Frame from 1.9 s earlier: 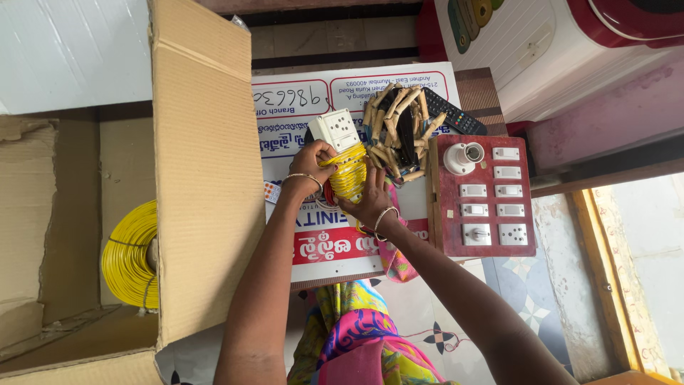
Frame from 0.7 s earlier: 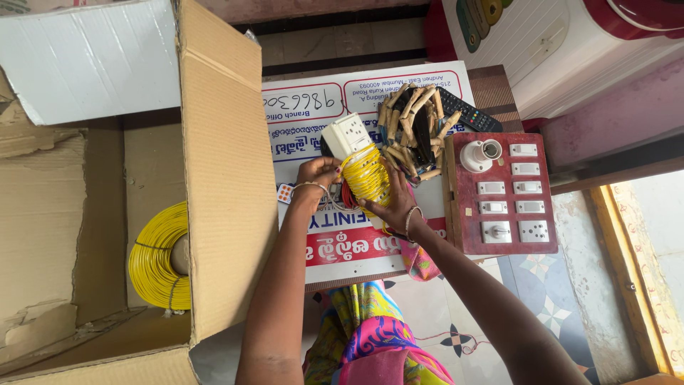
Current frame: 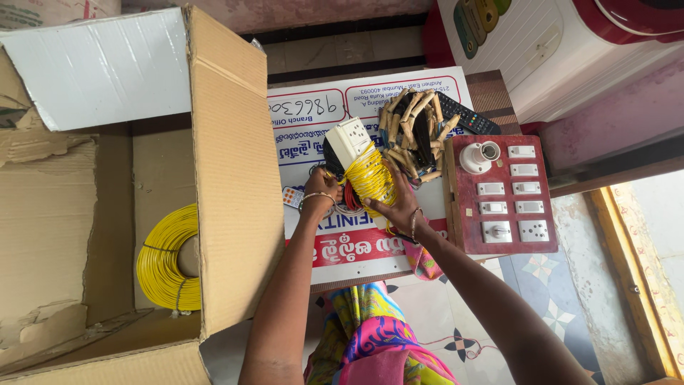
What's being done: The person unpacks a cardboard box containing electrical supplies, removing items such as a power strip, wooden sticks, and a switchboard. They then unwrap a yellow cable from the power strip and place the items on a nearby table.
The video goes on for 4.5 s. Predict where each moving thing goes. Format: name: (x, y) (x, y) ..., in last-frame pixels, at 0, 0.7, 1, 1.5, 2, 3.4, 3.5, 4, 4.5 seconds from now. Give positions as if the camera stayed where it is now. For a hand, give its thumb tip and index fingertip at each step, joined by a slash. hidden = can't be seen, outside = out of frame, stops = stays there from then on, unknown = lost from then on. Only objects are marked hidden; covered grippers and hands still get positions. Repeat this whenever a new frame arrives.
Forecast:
white power strip wrapped in yellow cable: (367, 173) (381, 193) (391, 197) (402, 177) (393, 175) (382, 168) (376, 176) (364, 170) (363, 165)
left hand: (335, 179)/(333, 178) (311, 137)/(315, 139) (310, 131)/(314, 135) (379, 167)/(385, 160) (374, 163)/(372, 156) (348, 165)/(354, 147) (350, 168)/(355, 154) (348, 160)/(351, 149) (349, 161)/(348, 154)
right hand: (364, 203)/(387, 161) (406, 211)/(395, 187) (428, 212)/(398, 198) (439, 184)/(400, 185) (428, 184)/(398, 184) (414, 178)/(394, 178) (406, 179)/(390, 182) (388, 162)/(386, 138) (360, 164)/(377, 139)

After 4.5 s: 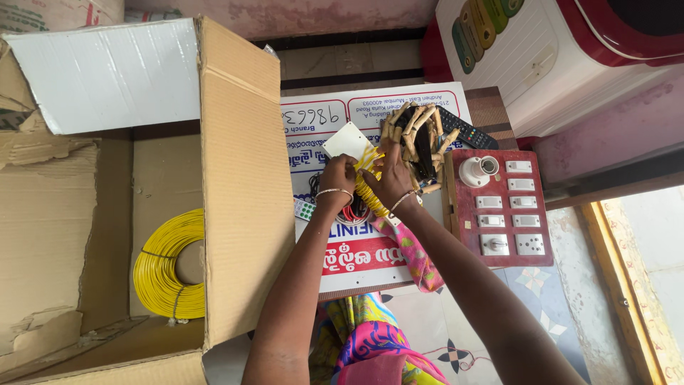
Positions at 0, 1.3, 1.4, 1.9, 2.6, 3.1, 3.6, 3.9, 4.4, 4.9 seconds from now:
white power strip wrapped in yellow cable: (367, 173) (368, 181) (368, 181) (369, 181) (405, 178) (397, 183) (375, 188) (373, 185) (404, 166) (445, 150)
left hand: (353, 169)/(352, 162) (329, 167)/(326, 161) (331, 167)/(331, 162) (320, 171)/(327, 171) (323, 158)/(329, 160) (341, 163)/(349, 164) (337, 166)/(346, 170) (343, 166)/(351, 170) (327, 154)/(337, 156) (357, 134)/(371, 132)
right hand: (365, 172)/(382, 148) (377, 178)/(387, 185) (378, 178)/(386, 185) (382, 172)/(382, 178) (444, 154)/(440, 156) (435, 157)/(430, 160) (394, 184)/(399, 173) (359, 205)/(384, 151) (395, 170)/(416, 134) (469, 141)/(448, 133)

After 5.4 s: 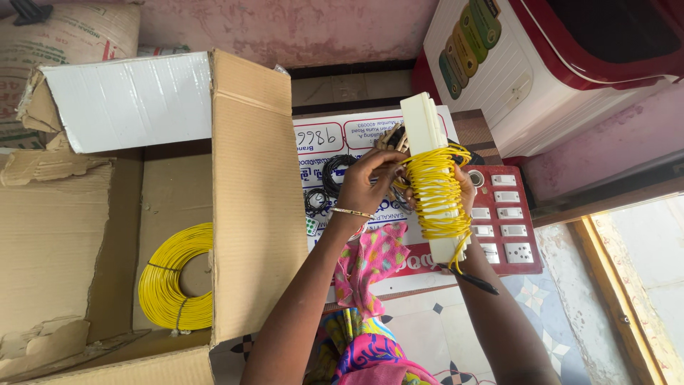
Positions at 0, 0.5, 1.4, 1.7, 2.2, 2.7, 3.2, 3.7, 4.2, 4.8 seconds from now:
white power strip wrapped in yellow cable: (436, 180) (464, 180) (458, 173) (479, 172) (510, 160) (421, 165) (403, 174) (393, 174) (390, 181) (384, 178)
left hand: (396, 169)/(404, 156) (370, 151)/(371, 149) (408, 150)/(407, 134) (297, 98)/(310, 105) (331, 134)/(323, 120) (420, 168)/(396, 122) (393, 162)/(386, 146) (389, 153)/(376, 144) (387, 160)/(371, 147) (375, 151)/(362, 146)
right hand: (459, 166)/(416, 161) (495, 170)/(433, 164) (489, 158)/(458, 149) (510, 163)/(472, 152) (539, 150)/(483, 127) (432, 169)/(441, 135) (418, 183)/(438, 136) (442, 174)/(439, 166) (466, 163)/(447, 147) (425, 154)/(427, 139)

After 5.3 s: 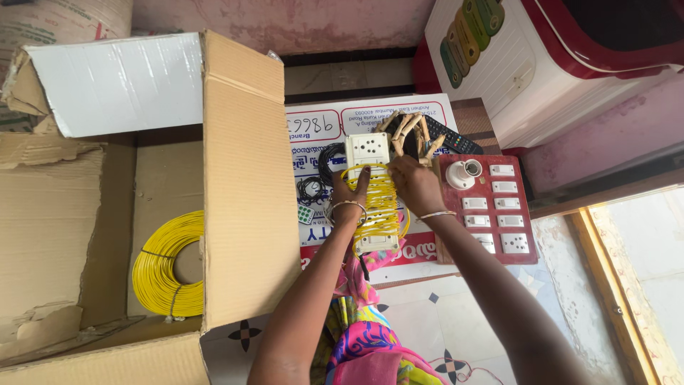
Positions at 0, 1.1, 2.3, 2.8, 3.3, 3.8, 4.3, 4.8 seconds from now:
left hand: (370, 170)/(349, 169) (364, 190)/(366, 186) (358, 184)/(361, 173) (358, 184)/(362, 176) (351, 179)/(359, 172) (353, 183)/(357, 163) (355, 180)/(345, 168) (356, 182)/(349, 168)
right hand: (393, 171)/(391, 166) (389, 184)/(387, 178) (390, 176)/(382, 166) (378, 188)/(370, 180) (380, 192)/(365, 175) (379, 189)/(370, 174) (373, 193)/(368, 187) (373, 201)/(373, 196)

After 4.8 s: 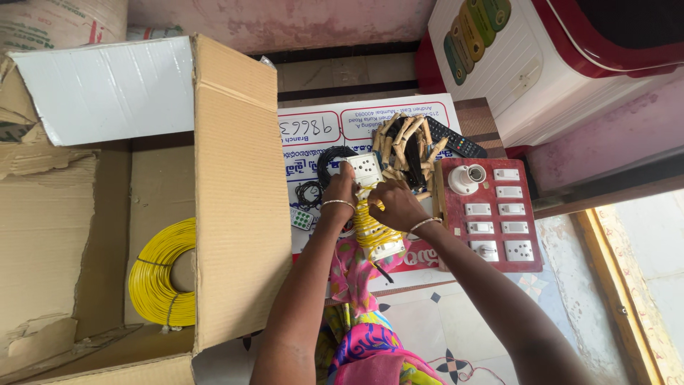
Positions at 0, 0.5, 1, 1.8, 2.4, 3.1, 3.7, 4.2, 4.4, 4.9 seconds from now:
white power strip wrapped in yellow cable: (374, 207) (375, 208) (373, 209) (375, 211) (374, 211) (373, 209) (370, 206) (368, 206) (369, 206) (388, 181)
left hand: (355, 186)/(348, 172) (356, 188)/(349, 174) (355, 194)/(363, 185) (352, 192)/(355, 182) (364, 213)/(358, 196) (367, 205)/(364, 190) (357, 192)/(358, 190) (367, 197)/(370, 189) (365, 187)/(375, 183) (370, 168)/(373, 166)
right hand: (372, 207)/(372, 202) (377, 205)/(379, 199) (377, 212)/(376, 198) (381, 201)/(363, 191) (385, 191)/(378, 182) (388, 192)/(381, 182) (381, 208)/(400, 178) (368, 210)/(396, 197) (370, 209)/(391, 199) (395, 184)/(414, 169)

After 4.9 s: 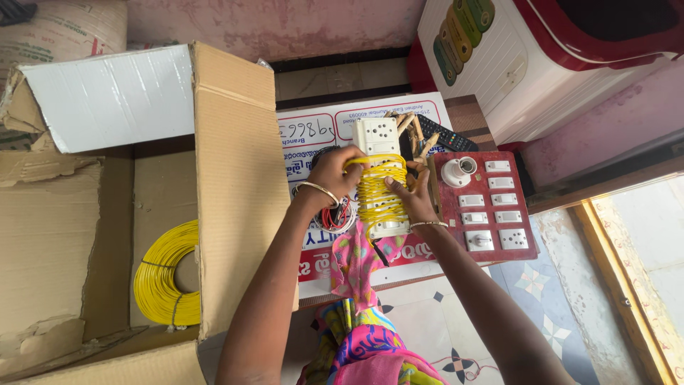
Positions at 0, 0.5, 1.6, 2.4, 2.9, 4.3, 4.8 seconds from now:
white power strip wrapped in yellow cable: (382, 178) (385, 175) (412, 166) (465, 156) (448, 162) (435, 165) (440, 169)
left hand: (364, 165)/(367, 163) (258, 111)/(273, 115) (258, 84)/(285, 97) (263, 100)/(282, 99) (377, 104)/(391, 96) (360, 118)/(348, 110) (277, 90)/(291, 97)
right hand: (389, 181)/(407, 166) (407, 175)/(404, 156) (429, 175)/(443, 131) (487, 172)/(442, 155) (457, 154)/(414, 153) (459, 154)/(400, 166) (458, 162)/(408, 162)

